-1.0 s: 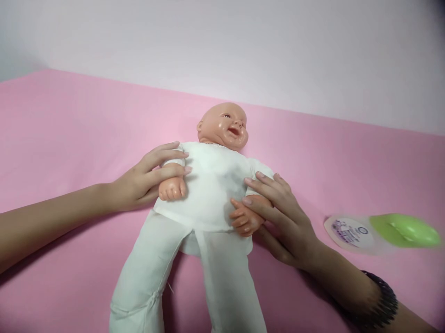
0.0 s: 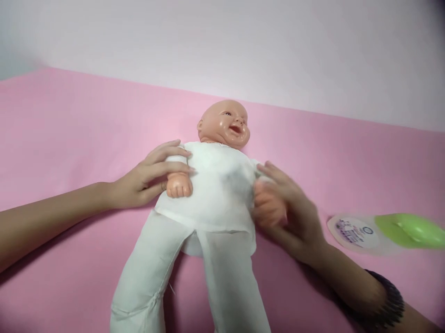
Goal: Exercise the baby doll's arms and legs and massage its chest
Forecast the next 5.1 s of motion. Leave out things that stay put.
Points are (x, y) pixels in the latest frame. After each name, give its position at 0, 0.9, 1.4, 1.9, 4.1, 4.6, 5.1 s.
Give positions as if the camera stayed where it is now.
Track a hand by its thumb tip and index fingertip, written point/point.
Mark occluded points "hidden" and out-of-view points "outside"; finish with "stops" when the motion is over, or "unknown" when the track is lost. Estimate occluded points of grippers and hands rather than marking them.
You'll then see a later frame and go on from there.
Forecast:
left hand: (174, 180)/(186, 164) (143, 131)/(129, 138) (145, 129)/(135, 134) (158, 152)/(150, 118) (170, 171)/(170, 146) (176, 190)/(184, 168) (142, 126)/(135, 126)

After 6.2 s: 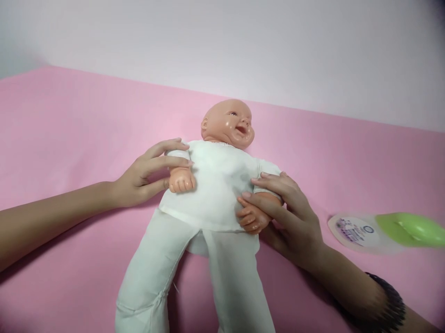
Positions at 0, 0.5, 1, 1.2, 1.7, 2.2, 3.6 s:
left hand: (178, 183)/(189, 168) (147, 127)/(139, 119) (149, 128)/(134, 114) (165, 157)/(150, 129) (182, 192)/(193, 186) (171, 163)/(163, 139) (130, 126)/(126, 130)
right hand: (249, 212)/(243, 200) (307, 170)/(327, 154) unknown

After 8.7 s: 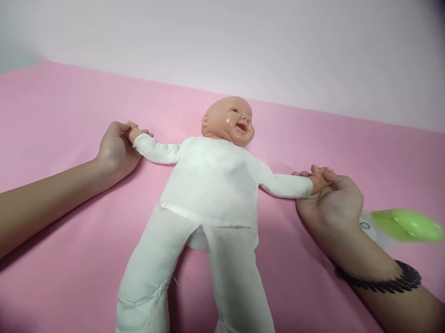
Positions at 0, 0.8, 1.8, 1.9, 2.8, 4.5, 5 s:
right hand: (319, 175)/(326, 172) (305, 170)/(321, 165) (300, 164)/(314, 153) (300, 161)/(310, 154) (303, 156)/(308, 148) (268, 145)/(268, 134) (278, 135)/(284, 129)

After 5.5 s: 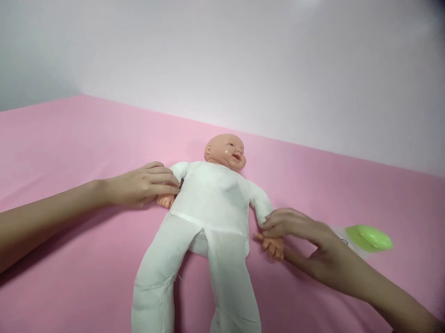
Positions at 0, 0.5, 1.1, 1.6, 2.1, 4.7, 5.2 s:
baby doll with white cloth body: (211, 204) (210, 203) (209, 205) (212, 203) (211, 203) (209, 193) (212, 208)
left hand: (167, 194)/(181, 197) (183, 166)/(185, 154) (192, 154)/(183, 153) (171, 175)/(180, 165) unknown
right hand: (272, 244)/(260, 234) (272, 183)/(271, 174) (249, 169)/(247, 175) (280, 211)/(265, 194) (279, 262)/(259, 249) (297, 195)/(306, 199) unknown

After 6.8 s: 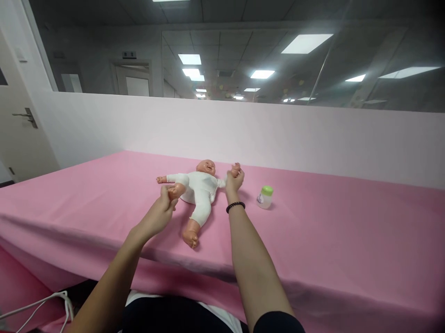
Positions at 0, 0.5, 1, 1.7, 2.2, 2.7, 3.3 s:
left hand: (178, 198)/(175, 195) (166, 235)/(166, 227) (191, 186)/(190, 182) (168, 217)/(165, 209) (169, 213)/(166, 206) (189, 196)/(188, 191) (164, 225)/(162, 218)
right hand: (230, 172)/(235, 166) (243, 185)/(248, 183) (211, 174)/(214, 167) (241, 178)/(244, 177) (242, 179)/(244, 177) (207, 181)/(206, 171) (240, 179)/(245, 176)

